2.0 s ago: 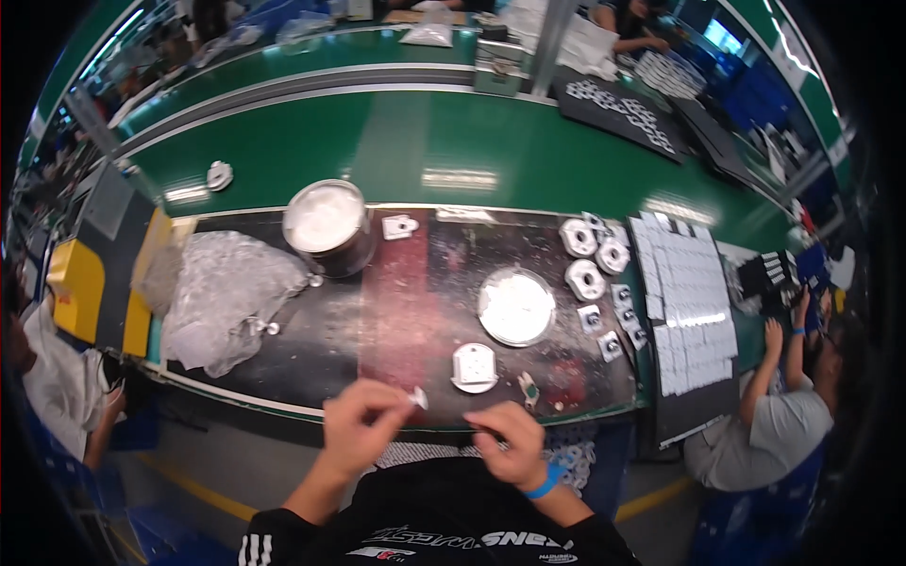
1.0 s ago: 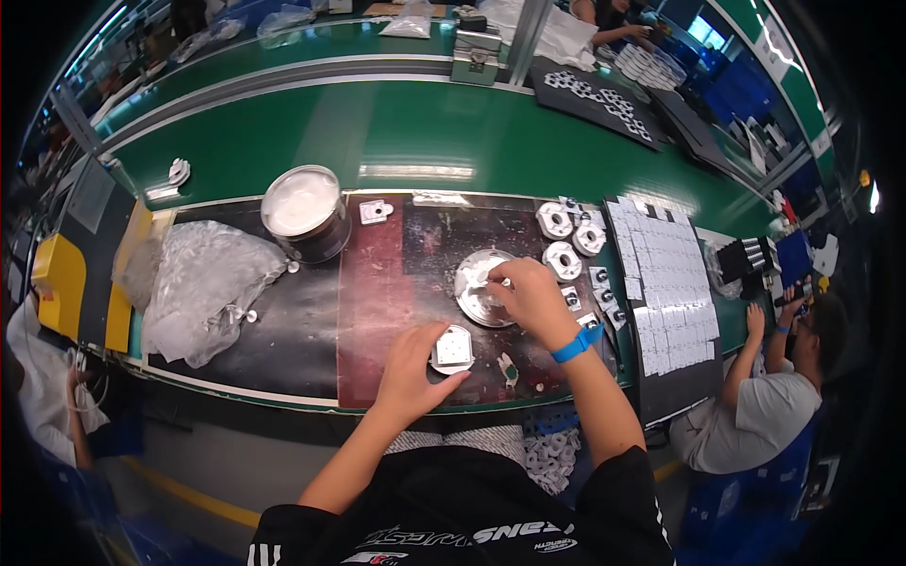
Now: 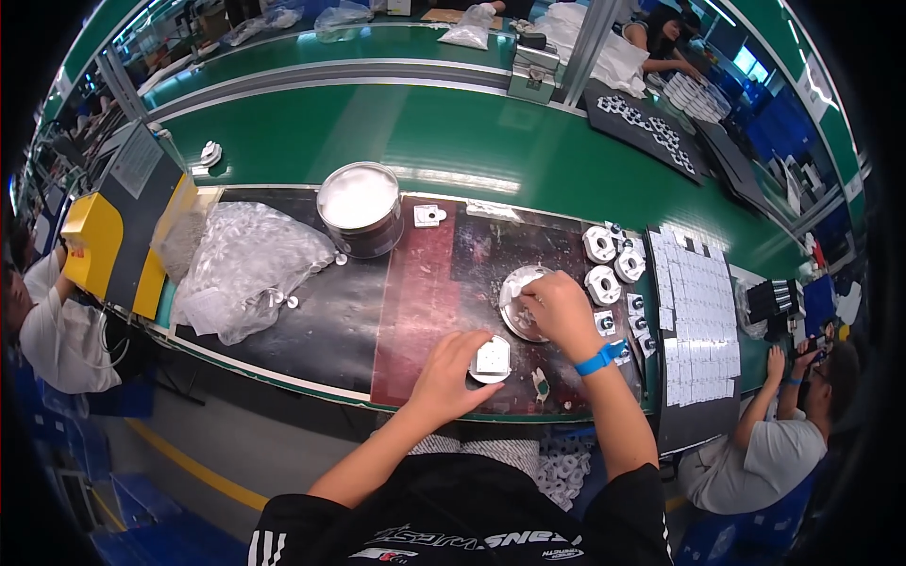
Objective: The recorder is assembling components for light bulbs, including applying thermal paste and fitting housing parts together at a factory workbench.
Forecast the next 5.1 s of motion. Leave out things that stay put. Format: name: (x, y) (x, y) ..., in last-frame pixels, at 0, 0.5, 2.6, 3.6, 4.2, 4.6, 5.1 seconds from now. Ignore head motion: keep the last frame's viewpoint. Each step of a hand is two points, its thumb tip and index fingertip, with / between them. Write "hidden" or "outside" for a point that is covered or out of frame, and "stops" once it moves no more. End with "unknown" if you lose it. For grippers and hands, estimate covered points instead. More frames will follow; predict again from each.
white housing with square plate: (491, 358) (494, 372) hidden (489, 383) (490, 382) (505, 399) (493, 224)
small white flat-headed pin: (532, 310) (537, 314) (505, 335) (498, 352) (494, 356) (513, 375) (489, 202)
left hand: (497, 383)/(488, 334) (497, 403)/(498, 368) unknown
right hand: (525, 301)/(527, 296) (527, 330)/(527, 308) (507, 344)/(512, 330) (511, 361)/(506, 349) (526, 356)/(515, 345) (526, 385)/(515, 376) (553, 379)/(551, 376)

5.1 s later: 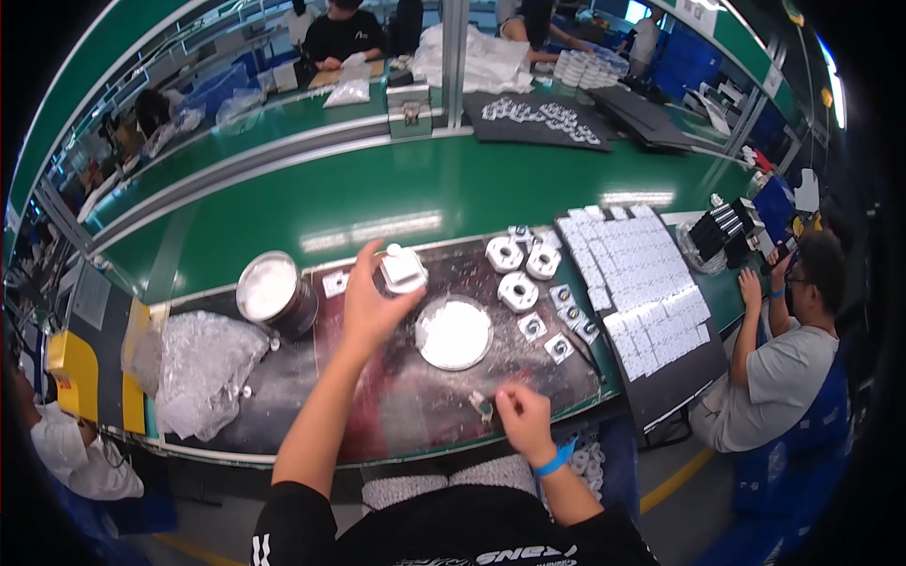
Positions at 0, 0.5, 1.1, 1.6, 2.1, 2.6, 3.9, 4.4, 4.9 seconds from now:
white housing with square plate: (402, 270) (411, 208) (270, 250) stops
small white flat-headed pin: (394, 250) (381, 207) (351, 207) (351, 207) (351, 207) (351, 207) (351, 207) (351, 207) hidden
white round housing with center hole: (504, 255) (504, 255) (501, 256) (391, 370) (333, 371) stops
white round housing with center hole: (517, 291) (517, 291) (517, 291) (517, 291) (517, 291) (517, 291) (517, 291) (512, 290) (458, 393)
left hand: (419, 294)/(381, 243) (410, 226)/(385, 191) (487, 277)/(501, 249) (405, 390)/(379, 343) (350, 386)/(314, 356) (251, 450)/(244, 442) (292, 407)/(283, 390) (283, 410)/(277, 392) (379, 456)/(361, 424)
right hand: (495, 396)/(494, 394) (477, 410)/(480, 405) (473, 411)/(474, 406) (481, 410)/(481, 408) (499, 398)/(499, 402) (508, 396)/(508, 399) (494, 403)/(495, 403) (521, 312)/(531, 278) (465, 404)/(456, 363)

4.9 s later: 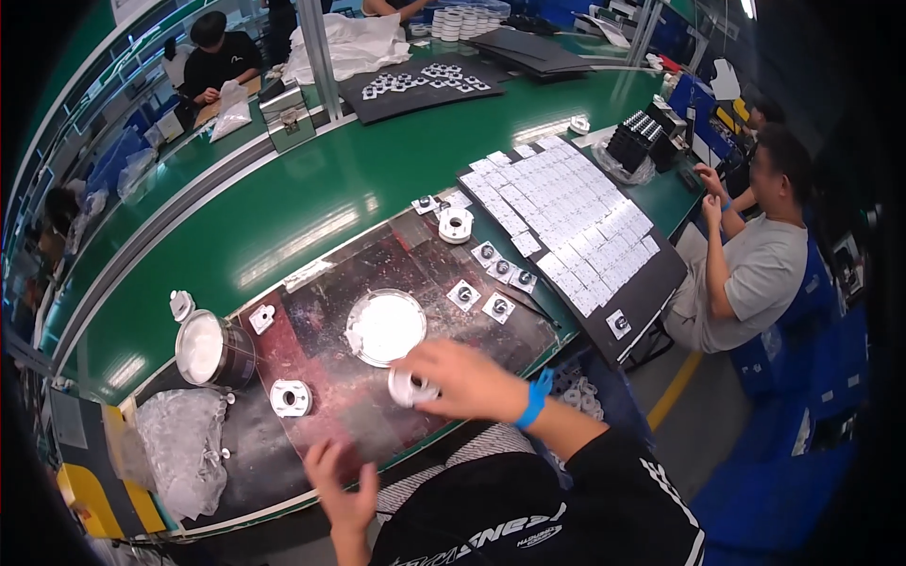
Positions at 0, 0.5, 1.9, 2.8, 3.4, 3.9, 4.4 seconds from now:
white round housing with center hole: (412, 385) (401, 398) (412, 401) (400, 402) stops
white square plate with black lens: (498, 307) (499, 306) (409, 391) (398, 398) stops
left hand: (365, 470)/(334, 446) (426, 417)/(400, 389) (401, 416)/(397, 392) (418, 417)/(385, 368) (424, 416)/(388, 367) stops
right hand: (424, 393)/(398, 356) (496, 314)/(499, 294) (423, 417)/(404, 370) (423, 412)/(405, 394) (426, 409)/(412, 401) stops

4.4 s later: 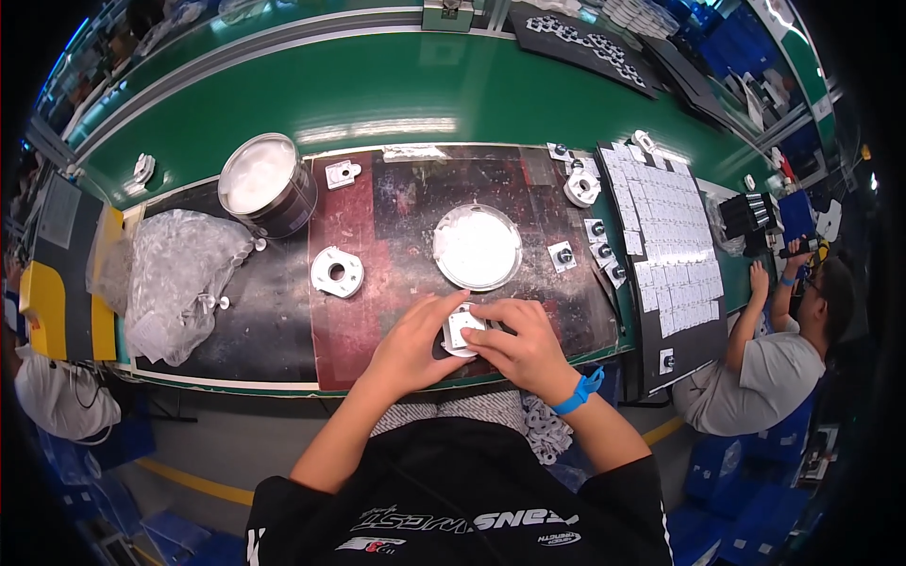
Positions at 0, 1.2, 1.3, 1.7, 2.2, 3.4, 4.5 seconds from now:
white round housing with center hole: (464, 333) (439, 330) (439, 330) (440, 328) (440, 326) (439, 325) (444, 341)
white square plate with black lens: (466, 328) (440, 328) (440, 328) (442, 326) (444, 323) (443, 322) (446, 338)
small white flat-headed pin: (224, 301) (372, 353) (438, 374) (518, 311) (467, 239) hidden (452, 285)
left hand: (466, 356)/(465, 294) (362, 365)/(354, 364) (419, 381)/(411, 382) (448, 357)/(437, 319) (452, 351)/(444, 305) (450, 351)/(444, 304) (454, 373)/(453, 331)
right hand: (476, 349)/(468, 335) (435, 386)/(430, 367) (431, 384)/(425, 364) (502, 319)/(494, 312) (474, 246)/(473, 236) (460, 248)/(461, 243) (453, 299)/(456, 277)

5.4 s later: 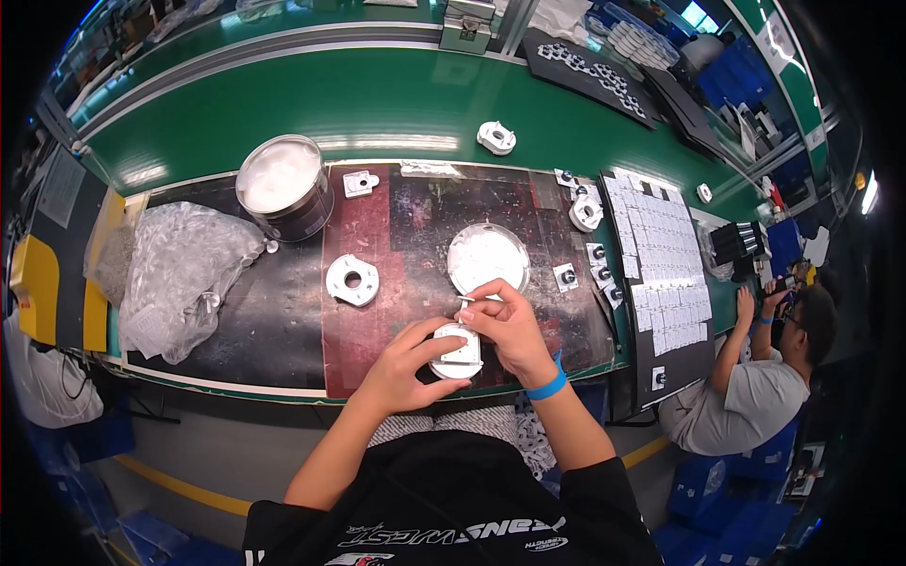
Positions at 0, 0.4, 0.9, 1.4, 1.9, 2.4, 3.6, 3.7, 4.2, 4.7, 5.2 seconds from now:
white round housing with center hole: (456, 352) (455, 355) (454, 354) (453, 349) (488, 204) (479, 137) (407, 124) stops
white square plate with black lens: (459, 350) (458, 352) (458, 351) (457, 347) (493, 199) (483, 132) (408, 120) stops
small white flat-headed pin: (466, 300) (465, 308) (462, 317) (457, 322) (491, 176) (481, 121) (407, 108) stops
white round housing with center hole: (495, 137) (495, 137) (495, 137) (495, 137) (495, 137) (495, 137) (464, 348) (452, 352) (438, 353) stops
white square plate with black lens: (566, 277) (566, 277) (566, 277) (566, 277) (566, 277) (566, 277) (570, 275) (546, 284) (442, 341) (437, 340) (434, 341)
left hand: (460, 383)/(461, 340) (460, 386)/(462, 343) (459, 385)/(459, 343) (460, 382)/(459, 341) (504, 234)/(470, 162) (482, 143)/(467, 98) (450, 363)/(408, 299) (438, 377)/(402, 309) (441, 366)/(427, 316) stops
right hand: (465, 315)/(469, 295) (464, 326)/(469, 308) (473, 327)/(467, 316) (479, 325)/(466, 316) (529, 341)/(526, 333) (519, 349)/(517, 345) (562, 282)/(567, 268) (539, 305)/(539, 275) (455, 357)/(453, 340) (443, 361)/(444, 346) (448, 359)/(444, 346)

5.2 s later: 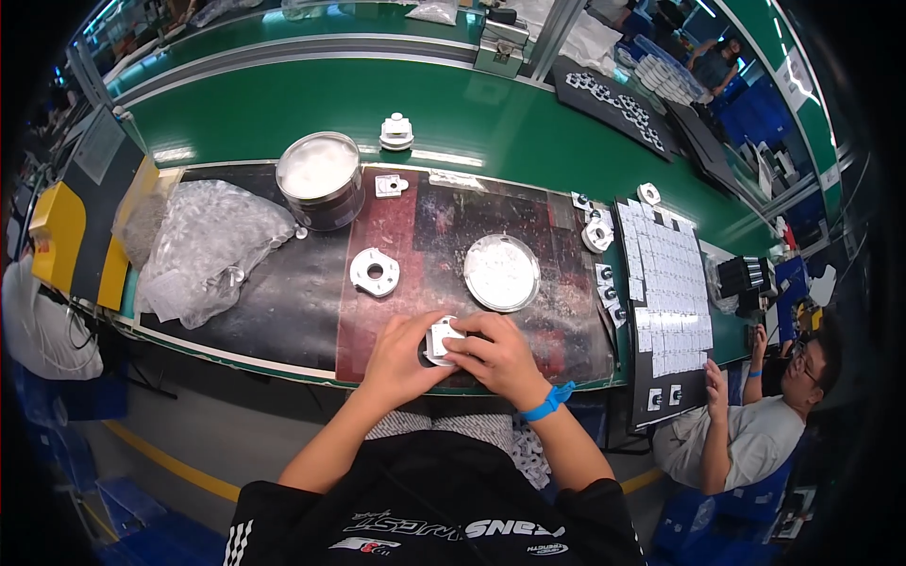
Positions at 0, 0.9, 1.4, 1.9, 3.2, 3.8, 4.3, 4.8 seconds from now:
white round housing with center hole: (442, 344) (463, 346) (461, 340) (457, 341) (457, 341) (457, 341) (458, 340) (458, 350)
white square plate with black lens: (444, 338) (462, 346) (464, 339) (459, 339) (458, 339) (458, 339) (461, 338) (461, 347)
small white flat-headed pin: hidden hidden hidden hidden (485, 268) (486, 267) (510, 261) (485, 310)
left hand: (451, 365)/(442, 313) (459, 373)/(461, 340) (365, 315)/(356, 298) (275, 256)/(269, 250) (382, 345)/(379, 335) (388, 350)/(378, 327) (457, 370)/(450, 314) (454, 379)/(457, 340)
right hand: (455, 357)/(453, 344) (464, 351)/(473, 320) (466, 346)/(485, 315) (464, 345)/(487, 312) (493, 272)/(499, 263) (492, 265)/(502, 256) (503, 274)/(506, 256) (489, 310)/(492, 295)

